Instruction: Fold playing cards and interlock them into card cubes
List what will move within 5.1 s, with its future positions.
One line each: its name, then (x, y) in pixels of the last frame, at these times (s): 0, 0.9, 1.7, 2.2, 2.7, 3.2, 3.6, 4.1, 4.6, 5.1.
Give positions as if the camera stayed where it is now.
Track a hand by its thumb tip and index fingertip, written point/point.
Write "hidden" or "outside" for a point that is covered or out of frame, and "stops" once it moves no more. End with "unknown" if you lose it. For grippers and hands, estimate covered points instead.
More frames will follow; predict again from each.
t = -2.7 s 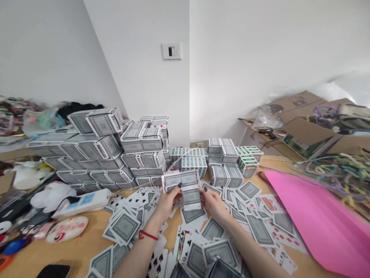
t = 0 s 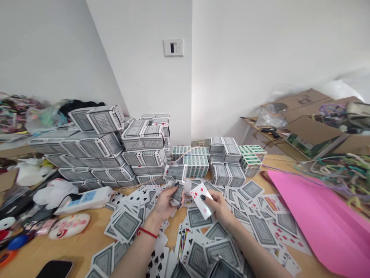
left hand: (180, 186)/(181, 192) (182, 187)/(182, 183) stops

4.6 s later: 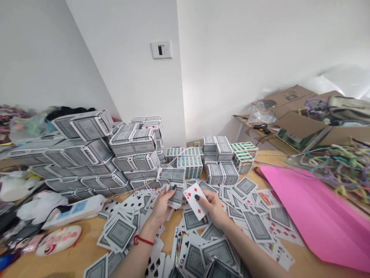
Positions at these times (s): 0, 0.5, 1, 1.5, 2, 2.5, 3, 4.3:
flat panel of interlocked folded cards: (173, 183) (173, 183) (172, 184) (172, 190) (175, 185) (179, 186) stops
red diamonds playing card: (196, 200) (196, 200) (195, 201) (188, 206) (191, 212) (191, 206) (196, 193) (189, 194)
left hand: (176, 190)/(175, 187) (177, 190)/(176, 186) (178, 190)/(178, 189) (175, 189)/(178, 195) (179, 190)/(181, 190) (183, 190)/(183, 192) (185, 192)/(183, 194) (187, 195)/(187, 192)
right hand: (198, 197)/(197, 205) (198, 197)/(197, 205) (196, 198)/(195, 206) (190, 203)/(198, 212) (192, 208)/(193, 215) (191, 207)/(194, 211) (198, 190)/(200, 195) unknown

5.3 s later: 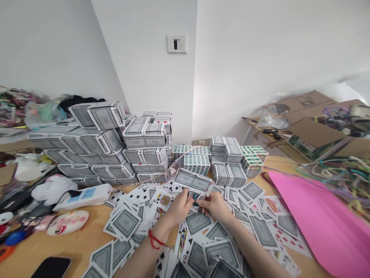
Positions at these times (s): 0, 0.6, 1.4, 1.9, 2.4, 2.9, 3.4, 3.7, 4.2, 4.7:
flat panel of interlocked folded cards: (194, 185) (192, 184) (195, 180) (188, 176) (184, 172) (179, 170) (191, 180) (196, 188) (184, 178) (186, 178)
open L-shaped box of playing cards: (214, 271) (214, 271) (214, 271) (193, 275) (193, 265) (206, 208) (206, 213) (206, 213) (206, 213) (201, 211)
left hand: (194, 198)/(195, 197) (195, 196)/(193, 194) (192, 196)/(192, 183) (186, 190)/(186, 178) (182, 187)/(180, 175) (179, 183)/(176, 173) (182, 191)/(183, 184) (180, 190)/(183, 183) (176, 187)/(179, 180) (178, 187)/(180, 180)
right hand: (195, 203)/(200, 207) (196, 205)/(199, 212) (200, 200)/(199, 189) (201, 277)/(203, 270) (209, 260)/(206, 271) (218, 193)/(211, 184) (228, 177)/(222, 175) (225, 181)/(221, 175) (226, 253)/(216, 187) (219, 247)/(211, 187)

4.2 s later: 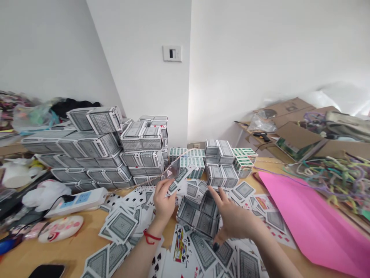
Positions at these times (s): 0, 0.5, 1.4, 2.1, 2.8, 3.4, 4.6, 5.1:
flat panel of interlocked folded cards: (180, 179) (181, 179) (177, 173) (176, 173) (189, 187) (194, 185) (193, 191) (193, 193)
open L-shaped box of playing cards: (200, 211) (195, 209) (191, 204) (193, 211) stops
left hand: (172, 188)/(175, 181) (174, 188)/(176, 181) (171, 184)/(172, 180) (169, 185)/(171, 179) (171, 185)/(177, 176) (176, 180)/(178, 168) (172, 198)/(179, 198) (176, 199)/(177, 205)
right hand: (219, 248)/(210, 186) (213, 243)/(205, 187) (213, 227)/(206, 178) (212, 195)/(211, 170) (207, 183)/(206, 169) (211, 182)/(212, 175) (205, 190)/(207, 180) (204, 191)/(207, 177)

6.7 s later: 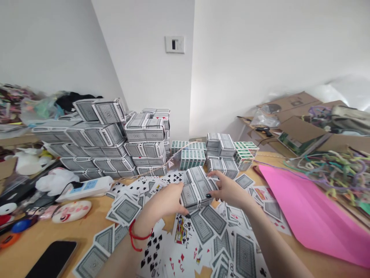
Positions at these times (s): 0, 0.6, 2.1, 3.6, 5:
flat panel of interlocked folded cards: (197, 186) (195, 186) (198, 185) (196, 195) (194, 187)
left hand: (189, 214)/(188, 195) (188, 209)/(185, 195) (188, 207)/(186, 193) (186, 175)/(187, 166) (183, 206)/(193, 177)
right hand: (211, 194)/(208, 179) (212, 194)/(209, 181) (210, 194)/(211, 192) (221, 218)/(217, 204) (203, 199)/(198, 170)

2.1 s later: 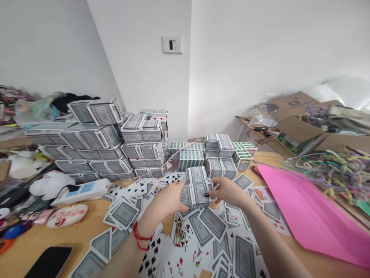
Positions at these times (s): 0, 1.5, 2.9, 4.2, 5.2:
flat panel of interlocked folded cards: (196, 186) (195, 196) (192, 189) (195, 195) (196, 195)
open L-shaped box of playing cards: (196, 202) (195, 209) (195, 205) (197, 212) (198, 210)
left hand: (187, 210)/(184, 195) (184, 176)/(185, 168) (181, 208)/(192, 179) (186, 216)/(196, 187) (187, 216)/(196, 186)
right hand: (208, 195)/(210, 193) (219, 220)/(216, 206) (201, 201)/(196, 172) (214, 207)/(202, 187) (212, 204)/(207, 184)

